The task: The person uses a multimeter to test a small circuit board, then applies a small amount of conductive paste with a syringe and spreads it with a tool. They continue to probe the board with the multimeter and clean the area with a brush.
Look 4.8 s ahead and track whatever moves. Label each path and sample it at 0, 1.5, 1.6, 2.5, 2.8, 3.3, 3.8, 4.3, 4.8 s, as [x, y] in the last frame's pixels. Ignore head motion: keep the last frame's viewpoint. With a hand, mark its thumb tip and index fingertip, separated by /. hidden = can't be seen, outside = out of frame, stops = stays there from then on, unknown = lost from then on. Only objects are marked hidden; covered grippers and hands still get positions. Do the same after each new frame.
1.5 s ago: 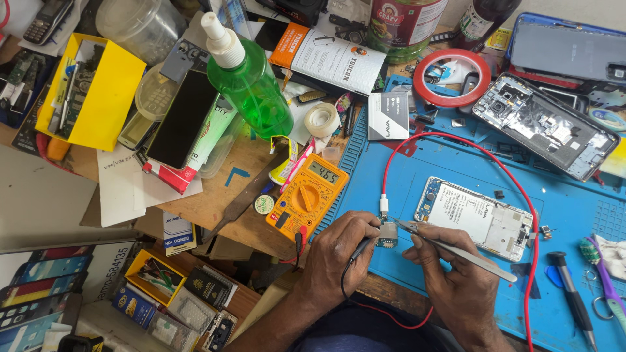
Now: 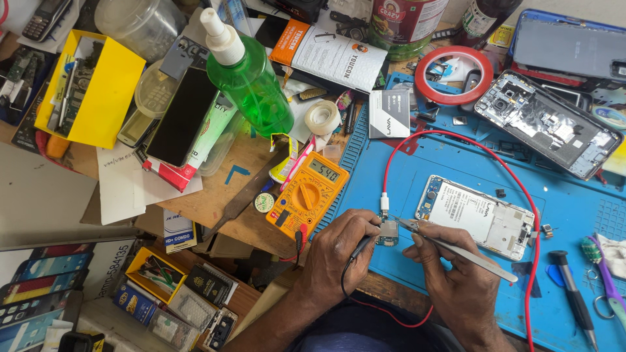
small circuit board: [388, 232] [388, 232] [388, 232] [386, 232] [388, 231] [391, 231] [381, 227] [375, 225] [375, 225]
metal tweezers: [459, 250] [457, 250] [458, 250] [457, 251] [459, 248] [462, 248] [452, 243] [476, 282] [472, 280]
black multimeter probe: [360, 246] [360, 248] [360, 248] [360, 248] [361, 247] [364, 247] [356, 244] [343, 260] [353, 266]
red multimeter probe: [435, 245] [435, 246] [435, 246] [435, 246] [434, 245] [432, 243] [430, 241] [442, 272] [445, 273]
left hand: [373, 241]/[372, 229] [372, 242]/[372, 231] [372, 242]/[372, 231] [372, 242]/[372, 230] [373, 242]/[372, 230] [378, 239]/[372, 224] [370, 236]/[367, 226] [369, 253]/[361, 247] [374, 263]/[369, 254]
right hand: [420, 242]/[423, 228] [419, 242]/[423, 229] [418, 242]/[423, 229] [418, 243]/[422, 229] [422, 243]/[427, 229] [419, 235]/[425, 221] [415, 237]/[419, 224] [431, 271]/[437, 258] [428, 270]/[433, 256]

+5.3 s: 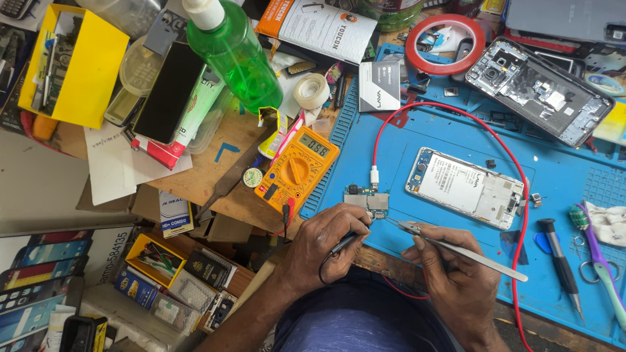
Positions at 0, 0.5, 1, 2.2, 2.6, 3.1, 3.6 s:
metal tweezers: [463, 251] [466, 250] [471, 252] hidden hidden [283, 283] [447, 239]
black multimeter probe: [345, 242] [348, 245] [352, 246] [350, 292] hidden hidden hidden
left hand: [365, 239]/[361, 230] [363, 243]/[361, 231] [368, 242]/[366, 232] [339, 296]/[350, 281] [258, 240]/[261, 227] [225, 313]/[240, 294] [287, 270]/[326, 231]
right hand: [420, 244]/[425, 231] [422, 242]/[429, 231] [426, 238]/[432, 228] [373, 328]/[375, 284] [489, 284]/[496, 262] [327, 320]/[321, 280] [486, 306]/[484, 270]

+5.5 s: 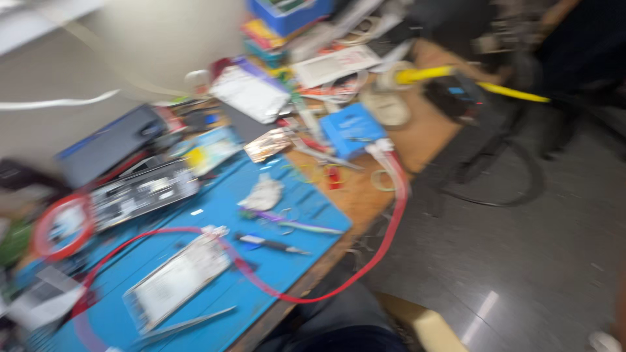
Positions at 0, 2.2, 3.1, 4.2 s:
small circuit board: hidden [112, 338] [183, 305] [186, 299]
left hand: [158, 311]/[118, 281] outside/[87, 327] [203, 319]/[154, 287] [201, 320]/[150, 290]
right hand: [579, 92]/[584, 81] [313, 217]/[311, 202] [246, 158]/[245, 147] [297, 101]/[299, 92]

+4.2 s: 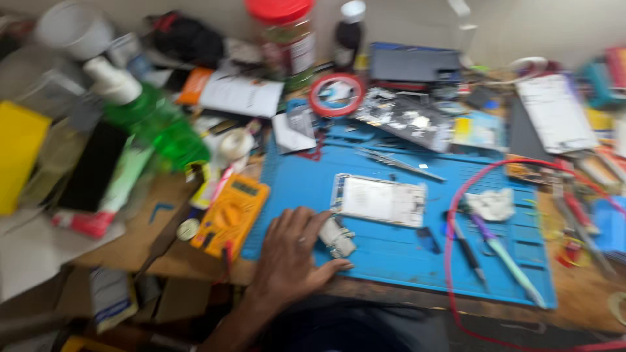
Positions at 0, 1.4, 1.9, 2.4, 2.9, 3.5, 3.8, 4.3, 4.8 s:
small circuit board: [336, 238] [326, 231] [325, 232] [323, 232] [319, 232] [317, 234] [317, 233] [316, 233] [323, 235]
flux paste syringe with green plunger: hidden [401, 250] [398, 247] [403, 253] [391, 243] [388, 246] [392, 248] [391, 248] [413, 258]
left hand: [348, 267]/[326, 212] [338, 264]/[317, 210] [336, 264]/[317, 211] [335, 262]/[316, 210] [328, 256]/[317, 206] [325, 256]/[313, 206] [324, 256]/[313, 206] [325, 255]/[309, 207] [335, 263]/[313, 215]
right hand: [586, 150]/[592, 142] [406, 252]/[402, 232] [395, 247]/[406, 224] [400, 253]/[401, 235] [383, 258]/[420, 233] [381, 270]/[371, 258] [386, 266]/[377, 252] [380, 280]/[367, 270] [399, 262]/[427, 244]

